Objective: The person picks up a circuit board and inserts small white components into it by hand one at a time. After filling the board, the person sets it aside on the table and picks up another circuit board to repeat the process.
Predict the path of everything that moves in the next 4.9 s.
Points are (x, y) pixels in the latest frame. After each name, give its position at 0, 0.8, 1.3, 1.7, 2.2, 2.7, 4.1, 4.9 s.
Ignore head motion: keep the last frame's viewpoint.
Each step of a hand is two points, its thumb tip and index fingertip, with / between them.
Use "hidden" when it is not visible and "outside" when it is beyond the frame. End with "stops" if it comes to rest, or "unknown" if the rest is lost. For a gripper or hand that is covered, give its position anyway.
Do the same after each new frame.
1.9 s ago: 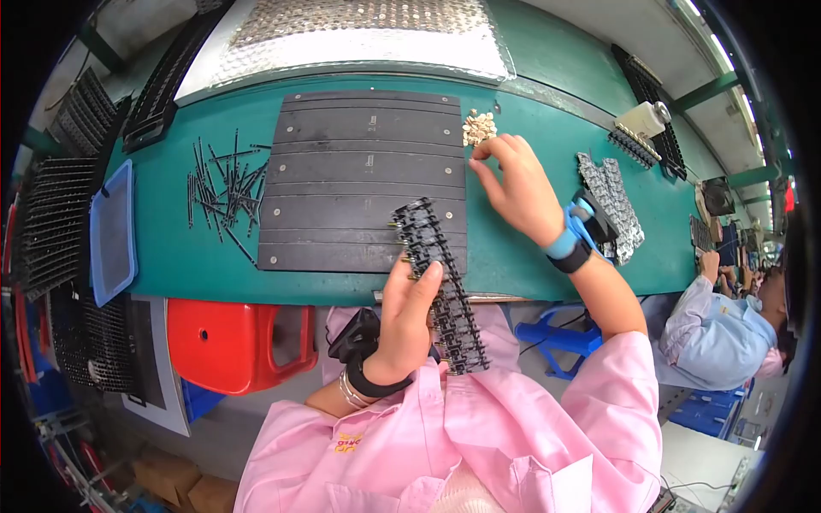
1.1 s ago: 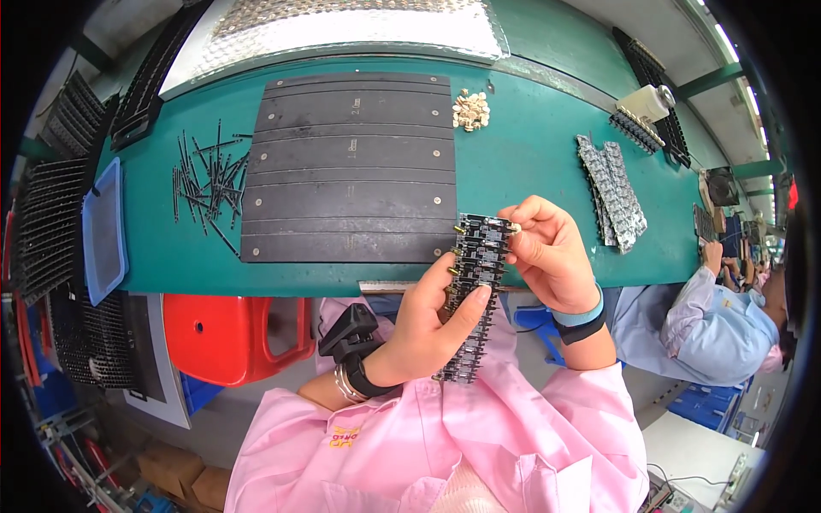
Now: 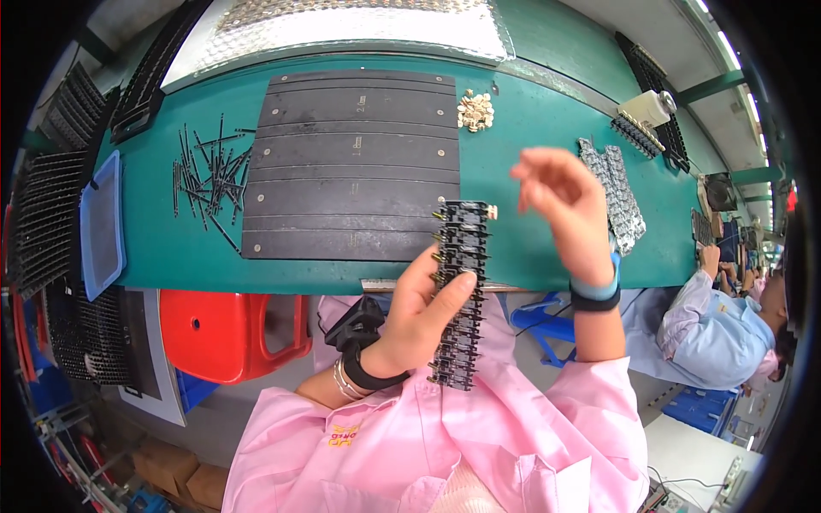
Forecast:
black circuit board strip: (459, 294) (451, 296) (446, 295) (435, 295) (450, 292) (440, 293) (472, 299) (479, 310)
pile of small white components: (475, 110) (475, 110) (470, 128) (488, 149) (507, 174) (522, 181) stops
small white round component: (493, 212) (480, 208) (472, 207) (457, 209) (477, 210) (458, 207) (501, 222) (515, 237)
left hand: (473, 276)/(480, 246) (459, 275)/(473, 247) (450, 275)/(461, 247) (440, 270)/(443, 264) (457, 264)/(460, 262) (441, 268)/(444, 270) (481, 283)/(488, 248) (486, 295)/(496, 263)
right hand: (527, 188)/(524, 165) (473, 113)/(476, 82) (467, 132)/(463, 114) (497, 155)/(491, 144) (498, 176)/(496, 163) (469, 133)/(466, 114) (526, 257)/(528, 219) (519, 271)/(538, 236)

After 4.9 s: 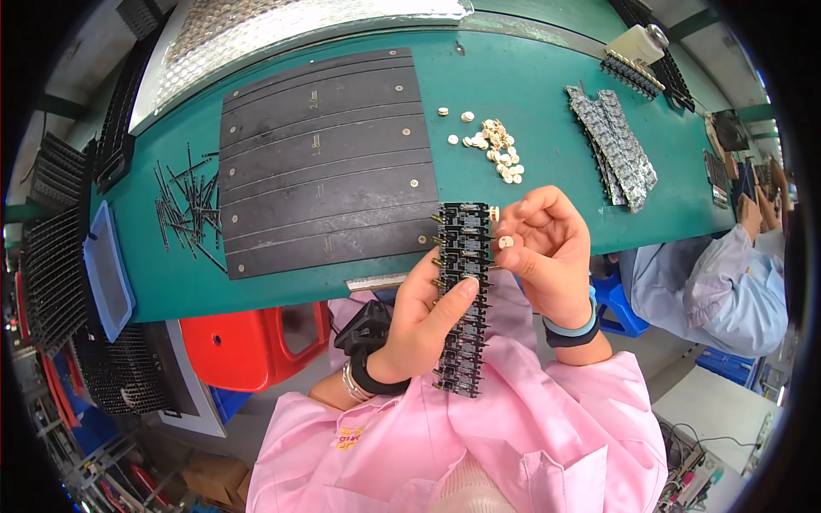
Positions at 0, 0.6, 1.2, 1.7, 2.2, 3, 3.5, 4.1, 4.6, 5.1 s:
small white round component: (494, 213) (507, 219) (508, 219) (483, 207) (483, 205) (499, 213) (493, 209) (480, 204) stops
small white round component: (505, 241) (506, 240) (505, 240) (483, 231) (484, 229) (499, 236) (494, 233) (481, 228) stops
small white round component: hidden hidden hidden (517, 179) (520, 215) (499, 260) (491, 256) (482, 253) stops
small white round component: hidden hidden hidden hidden hidden hidden hidden (507, 171) (523, 194) (482, 271)
left hand: (468, 284)/(477, 245) (482, 286)/(490, 242) (484, 286)/(491, 245) (461, 280)/(472, 244) (461, 277)/(473, 243) (476, 281)/(487, 242) (472, 280)/(482, 245) (460, 276)/(471, 244) stops
right hand: (501, 252)/(519, 209) (509, 244)/(519, 226) (510, 238)/(522, 230) (529, 189)/(538, 176) (520, 218)/(532, 212) (501, 273)/(510, 255) (495, 263)/(502, 247) (514, 183)/(527, 176) (524, 201)/(528, 188) (495, 277)/(497, 263)

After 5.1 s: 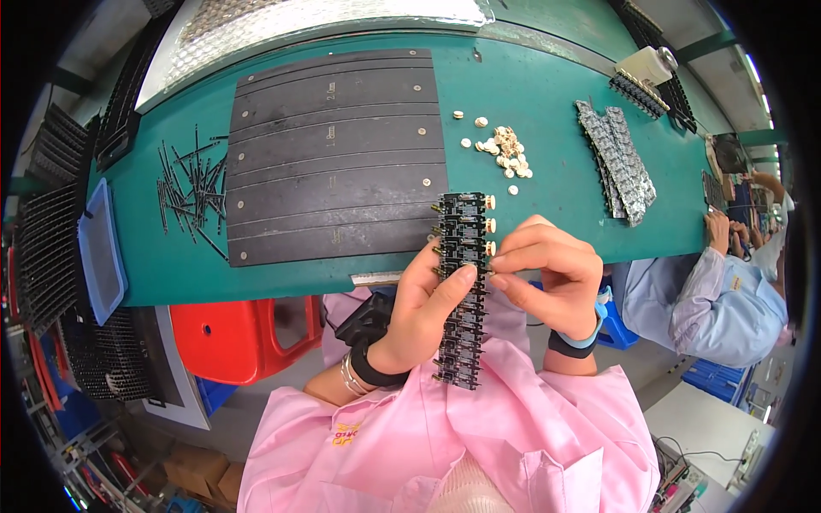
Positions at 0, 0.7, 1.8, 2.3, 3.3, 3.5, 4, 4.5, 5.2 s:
small white round component: (490, 272) (496, 272) (498, 271) (506, 271) (498, 271) stops
right hand: (502, 278)/(505, 265) (513, 276)/(515, 277) (509, 277)/(518, 268) (507, 280)/(511, 256) (505, 264)/(508, 260) (506, 271)/(507, 265) (505, 273)/(509, 260) (502, 278)/(509, 264) (512, 267)/(517, 251)

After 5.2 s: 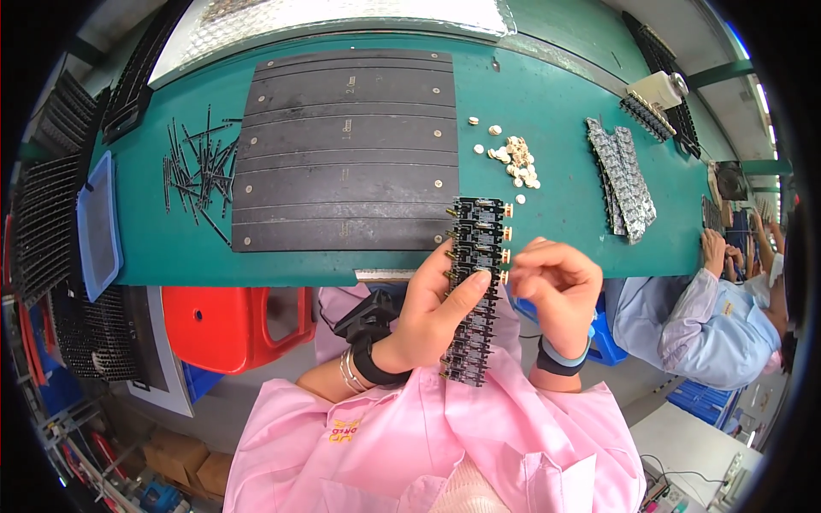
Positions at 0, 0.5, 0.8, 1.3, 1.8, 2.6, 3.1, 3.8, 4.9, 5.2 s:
black circuit board strip: (473, 292) (465, 290) (466, 285) (468, 286) (467, 285) (466, 286) (465, 286) (461, 283) stops
small white round component: (508, 210) (494, 203) (492, 197) (495, 198) (495, 197) (493, 197) (493, 198) (485, 193) stops
small white round component: (507, 233) (496, 226) (492, 220) (496, 221) (495, 220) (494, 221) (493, 221) (487, 214) stops
small white round component: (505, 256) (495, 250) (493, 243) (496, 242) (495, 243) (494, 244) (493, 244) (488, 238) stops
small white round component: (504, 277) (495, 272) (493, 266) (496, 264) (495, 264) (494, 266) (493, 266) (488, 261) stops
small white round component: (520, 199) (522, 202) (517, 267) (503, 287) (498, 286) (497, 291) (493, 287) (489, 283) stops
small white round component: hidden hidden hidden hidden hidden hidden hidden (524, 255) (488, 297) (487, 298)
right hand: (518, 275)/(524, 259) (524, 218)/(533, 202) (508, 277)/(524, 247) (495, 303)/(511, 280) (493, 303)/(515, 280) (499, 299)/(524, 295) (538, 248)/(554, 241) (523, 259)/(527, 242) (490, 306)/(500, 294) (491, 303)/(498, 291)

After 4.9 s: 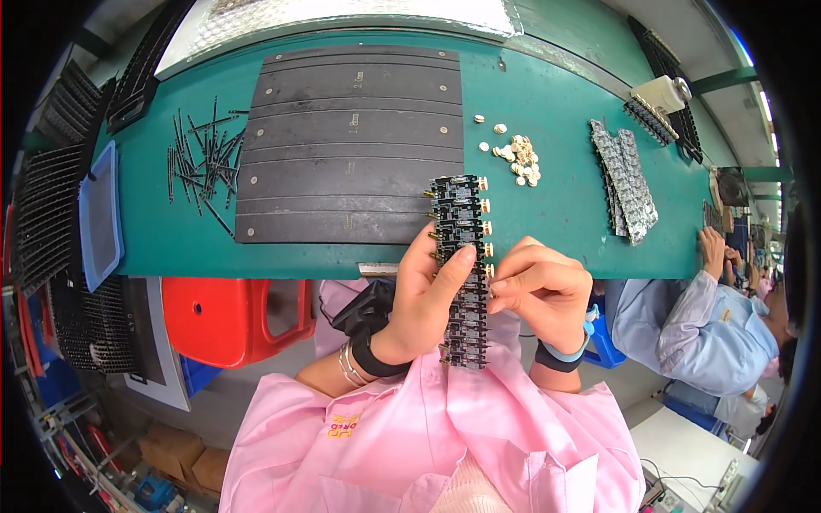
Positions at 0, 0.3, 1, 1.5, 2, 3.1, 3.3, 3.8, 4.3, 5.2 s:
black circuit board strip: (462, 273) (461, 272) (457, 273) (460, 272) (455, 269) (455, 269) (455, 269) (452, 268) (451, 264) (445, 260)
small white round component: (485, 186) (484, 185) (474, 183) (479, 182) (468, 178) (472, 179) (470, 179) (465, 177) (461, 174) (450, 167)
small white round component: (487, 207) (486, 207) (476, 205) (481, 205) (471, 200) (476, 201) (473, 201) (468, 200) (465, 196) (455, 189)
small white round component: (488, 229) (487, 229) (478, 228) (483, 227) (475, 223) (479, 223) (476, 223) (472, 222) (468, 218) (460, 210)
small white round component: (489, 252) (488, 250) (480, 250) (485, 249) (477, 245) (480, 246) (479, 245) (475, 244) (472, 239) (465, 232)
small white round component: (490, 273) (490, 272) (482, 271) (485, 271) (480, 266) (483, 266) (481, 266) (477, 266) (476, 261) (469, 254)
small white round component: (490, 291) (490, 293) (482, 293) (486, 292) (482, 288) (484, 287) (483, 287) (480, 287) (478, 281) (473, 275)
small white round component: hidden hidden (533, 184) (544, 240) (498, 284) (487, 304) (484, 306) (482, 306) (481, 302) (475, 296)
small white round component: hidden hidden hidden hidden hidden hidden hidden (535, 172) (528, 224) (522, 268)
right hand: (492, 301)/(502, 289) (493, 297)/(500, 286) (536, 196)/(545, 188) (552, 242)/(542, 231) (511, 280)/(501, 275) (492, 309)/(496, 292) (495, 296)/(503, 280) (541, 183)/(550, 175) (530, 227)/(542, 230) (517, 278)/(522, 260)

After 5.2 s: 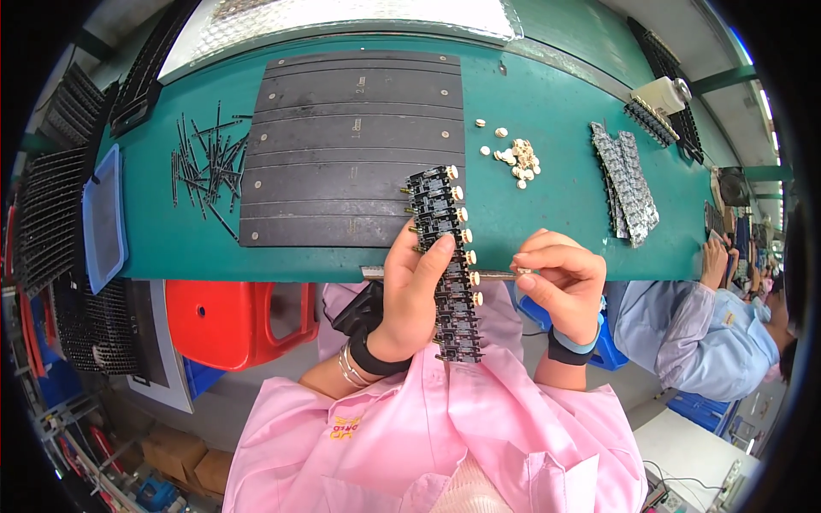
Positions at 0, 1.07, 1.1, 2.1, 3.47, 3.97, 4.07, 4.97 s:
black circuit board strip: (448, 263) (441, 257) (440, 257) (436, 257) (430, 255) stops
small white round component: (452, 172) (435, 168) (433, 168) (427, 167) (417, 165) (415, 165) stops
small white round component: (457, 194) (443, 188) (441, 187) (434, 186) (424, 184) stops
small white round component: (462, 214) (449, 208) (448, 208) (442, 205) (434, 203) stops
small white round component: (467, 236) (456, 229) (454, 228) (449, 225) (441, 223) stops
small white round component: (471, 258) (462, 249) (461, 249) (456, 245) (449, 243) stops
small white round component: (475, 278) (469, 270) (467, 269) (463, 266) (457, 262) stops
small white round component: (477, 299) (474, 289) (474, 289) (469, 286) (465, 282) stops
small white round component: (523, 271) (479, 307) (479, 306) (475, 305) (471, 301) stops
small white round component: hidden hidden hidden (504, 293) (480, 318) stops
left hand: (446, 237)/(454, 222) (438, 235)/(442, 219) (436, 234)/(441, 219) (429, 228)/(437, 226) (420, 229)/(427, 227) (422, 230)/(426, 218) stops
right hand: (519, 281)/(523, 262) (483, 316)/(482, 298) (484, 315)/(484, 296) (502, 302)/(517, 285) (484, 335)/(493, 316) (487, 327)/(486, 314) stops

